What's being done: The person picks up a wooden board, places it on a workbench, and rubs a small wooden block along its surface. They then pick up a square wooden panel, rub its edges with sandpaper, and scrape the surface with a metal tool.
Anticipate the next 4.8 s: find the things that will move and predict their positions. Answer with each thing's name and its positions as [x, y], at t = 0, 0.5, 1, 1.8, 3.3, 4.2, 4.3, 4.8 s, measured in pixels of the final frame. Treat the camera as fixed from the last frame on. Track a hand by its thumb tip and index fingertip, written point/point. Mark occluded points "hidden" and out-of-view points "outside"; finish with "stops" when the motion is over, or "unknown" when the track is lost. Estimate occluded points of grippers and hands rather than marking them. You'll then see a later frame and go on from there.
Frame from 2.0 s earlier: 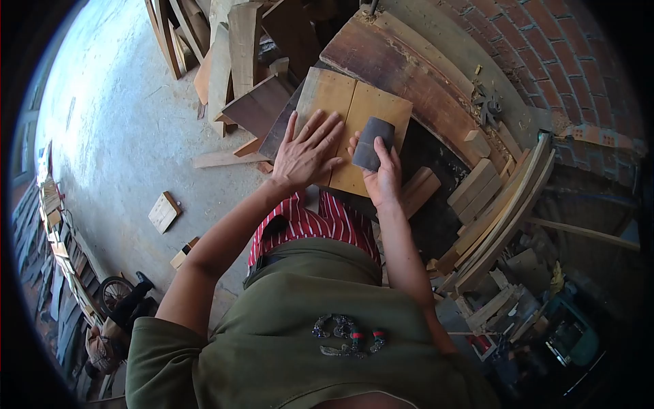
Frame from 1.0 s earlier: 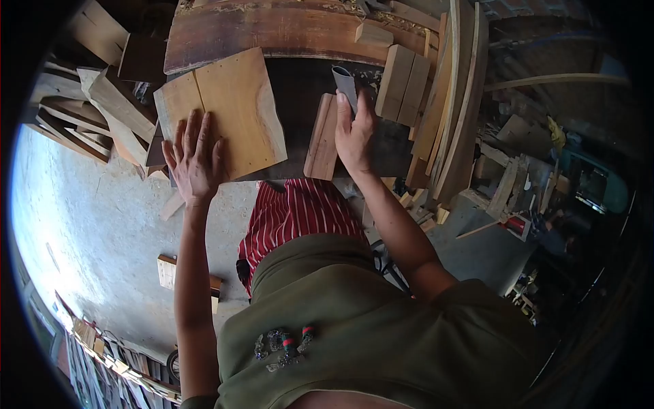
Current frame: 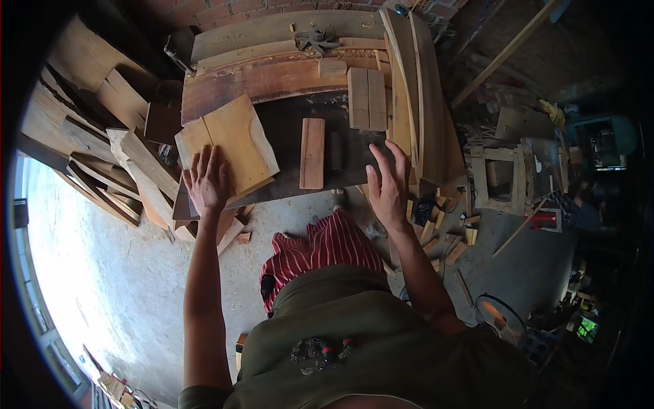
square yellow wooden panel with a groove: [228, 146] [224, 151] [224, 151] [224, 151] [208, 148] [229, 164] [230, 164] [221, 163]
left hand: [222, 165]/[213, 147] [225, 163]/[213, 147] [234, 173]/[215, 163] [223, 185]/[206, 175] [162, 169]/[180, 164] [217, 207]/[218, 198] [218, 204]/[222, 197] [218, 203]/[223, 198]
right hand: [372, 168]/[376, 146] [447, 113]/[449, 102] [438, 104]/[437, 94] [437, 99]/[439, 87] [237, 127]/[241, 136] [272, 158]/[276, 137] [274, 159]/[277, 138] [267, 158]/[265, 136]

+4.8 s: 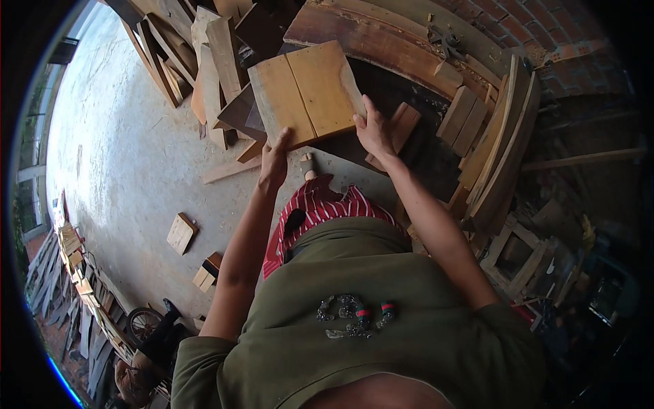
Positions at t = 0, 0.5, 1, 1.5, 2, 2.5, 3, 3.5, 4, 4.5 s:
square yellow wooden panel with a groove: [308, 94] [309, 94] [309, 95] [307, 93] [304, 94] [295, 91] [295, 91] [304, 94] [307, 93] [310, 94]
folded dark sandpaper: hidden hidden hidden [417, 149] [409, 126] [335, 114] [337, 119] [336, 112] [331, 118] [424, 119]
left hand: [284, 128]/[290, 126] [287, 116]/[291, 117] [289, 114]/[293, 115] [304, 128]/[296, 102] [312, 129]/[306, 104] [308, 116]/[307, 107] [309, 116]/[318, 120] [278, 110]/[261, 109] [285, 111]/[285, 111] [283, 112]/[286, 112]
right hand: [356, 117]/[365, 96] [392, 126]/[406, 102] [402, 161]/[415, 136] [410, 154]/[420, 139] [402, 125]/[410, 107] [331, 94]/[319, 97] [320, 112]/[317, 111] [326, 114]/[323, 96] [332, 124]/[325, 98] [418, 115]/[436, 99]

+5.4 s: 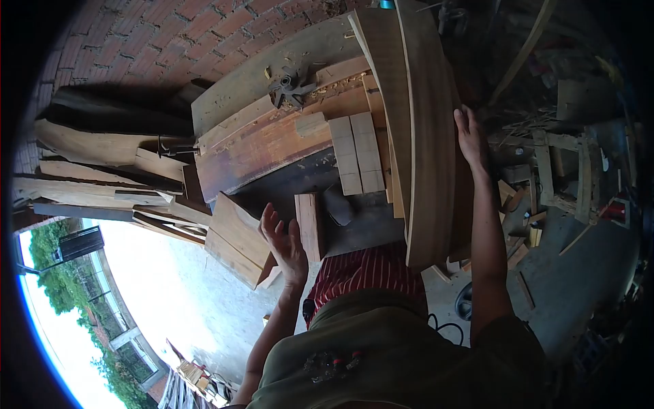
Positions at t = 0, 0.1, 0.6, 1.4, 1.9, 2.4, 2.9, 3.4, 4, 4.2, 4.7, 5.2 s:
long pale wooden plank: [431, 133] [432, 131] [417, 116] [400, 120] [400, 122] [394, 97] [389, 101] [396, 110] [401, 114] [393, 115] [403, 137] [429, 99]
wide pale wooden plank: [391, 97] [391, 97] [377, 77] [351, 85] [349, 104] [347, 87] [344, 89] [351, 97] [351, 96] [353, 97] [385, 135] [385, 135]
wide metal scraper with dark handle: hidden hidden hidden hidden hidden hidden hidden hidden [469, 84] [507, 125] [473, 124] [478, 175]
left hand: [293, 221]/[270, 204] [324, 204]/[302, 183] [423, 177]/[392, 145] [415, 185]/[378, 152] [411, 188]/[373, 154] [411, 188]/[371, 156] [408, 188]/[367, 155] [410, 190]/[369, 156] [410, 191]/[374, 155] [408, 189]/[372, 154] [375, 204]/[343, 175] [298, 259]/[273, 239]
right hand: [458, 110]/[461, 106] [459, 102]/[458, 101] [445, 92]/[447, 92] [448, 96]/[450, 98] [451, 102]/[446, 103] [443, 108]/[443, 109] [442, 112]/[438, 108] [442, 108]/[451, 119] [472, 84]/[468, 90] [521, 91]/[510, 103] [487, 92]/[466, 115] [447, 137]/[466, 131]

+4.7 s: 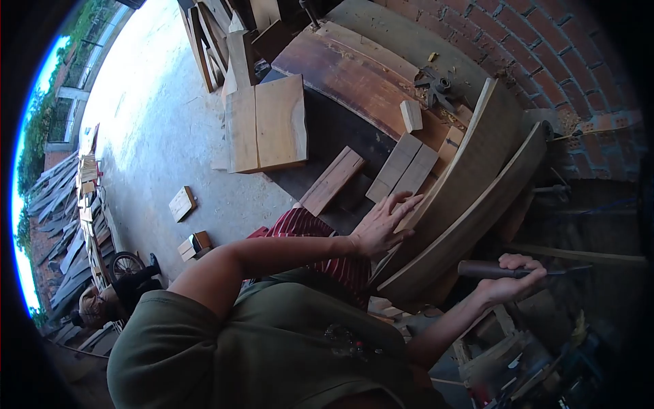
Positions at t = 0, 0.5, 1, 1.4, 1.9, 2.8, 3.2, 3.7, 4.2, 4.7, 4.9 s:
square yellow wooden panel with a groove: [266, 125] [266, 125] [266, 125] [266, 125] [266, 125] [266, 125] [265, 126] [261, 124] [264, 123] [265, 105] [268, 100]
long pale wooden plank: [480, 225] [501, 217] [505, 223] [499, 234] [504, 228] [497, 238] stops
wide metal scraper with dark handle: [519, 270] [467, 284] [487, 270] [493, 278] [496, 266] [399, 186] stops
left hand: [411, 233]/[420, 194] [311, 201]/[314, 166] [309, 196]/[310, 163] [317, 185]/[318, 154] [332, 192]/[336, 164] [214, 164]/[208, 148] [239, 142]/[242, 129] [247, 138]/[242, 129] [245, 130]/[251, 131] [232, 97]/[243, 98] [232, 89]/[243, 91]
right hand: [548, 272]/[526, 265] [482, 246]/[489, 255] [487, 257]/[487, 262] [501, 256]/[501, 263] [497, 246]/[502, 252] [404, 159]/[421, 142] [275, 142]/[307, 126] [240, 141]/[249, 123] [241, 133]/[250, 117] [244, 82]/[259, 80] [250, 74]/[265, 72]

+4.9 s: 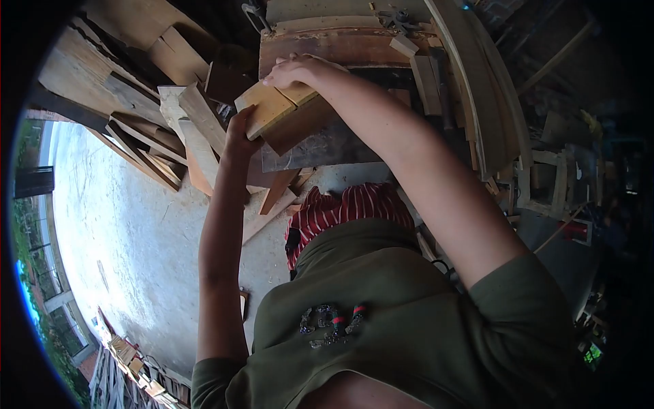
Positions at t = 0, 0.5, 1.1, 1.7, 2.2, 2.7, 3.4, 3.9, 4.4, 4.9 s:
square yellow wooden panel with a groove: [288, 102] [283, 94] [276, 90] [295, 109] [308, 119] [310, 113] [310, 116] stops
folded dark sandpaper: hidden hidden hidden hidden hidden hidden [408, 115] [337, 123] [324, 126] [297, 123]
left hand: [254, 105]/[264, 103] [242, 96]/[257, 93] [238, 93]/[255, 88] [262, 123]/[273, 119] [281, 137]/[285, 135] [321, 129]/[309, 107] [330, 146]/[320, 128] [329, 152]/[323, 134] [283, 133]/[263, 121] [279, 129]/[248, 131]
right hand: [263, 82]/[269, 79] [276, 85]/[284, 82] [277, 75]/[273, 71] [317, 132]/[313, 125] [389, 125]/[406, 102] [401, 126]/[409, 103] [413, 121]/[416, 108] [355, 129]/[343, 109] [335, 137]/[321, 115] [310, 129]/[298, 113]

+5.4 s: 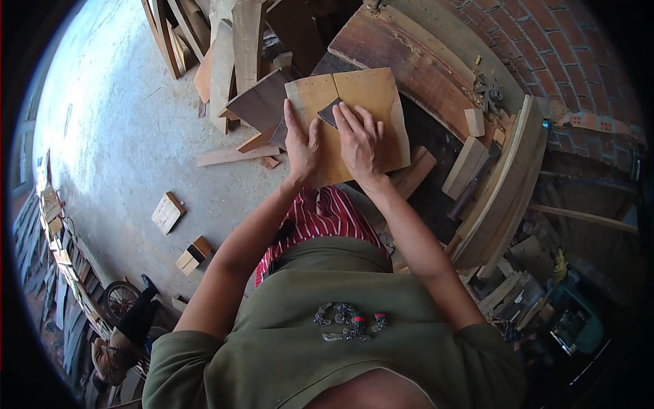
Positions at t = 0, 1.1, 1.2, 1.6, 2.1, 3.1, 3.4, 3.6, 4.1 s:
folded dark sandpaper: [332, 116] [325, 95] [323, 91] [321, 88] [318, 72] [326, 94] [318, 69] [325, 89] [320, 88]
right hand: [342, 129]/[340, 107] [333, 112]/[333, 90] [331, 106]/[330, 85] [329, 104]/[328, 84] [325, 88]/[326, 68] [331, 106]/[328, 88] [324, 83]/[318, 64] [330, 103]/[325, 84] [328, 105]/[324, 83]

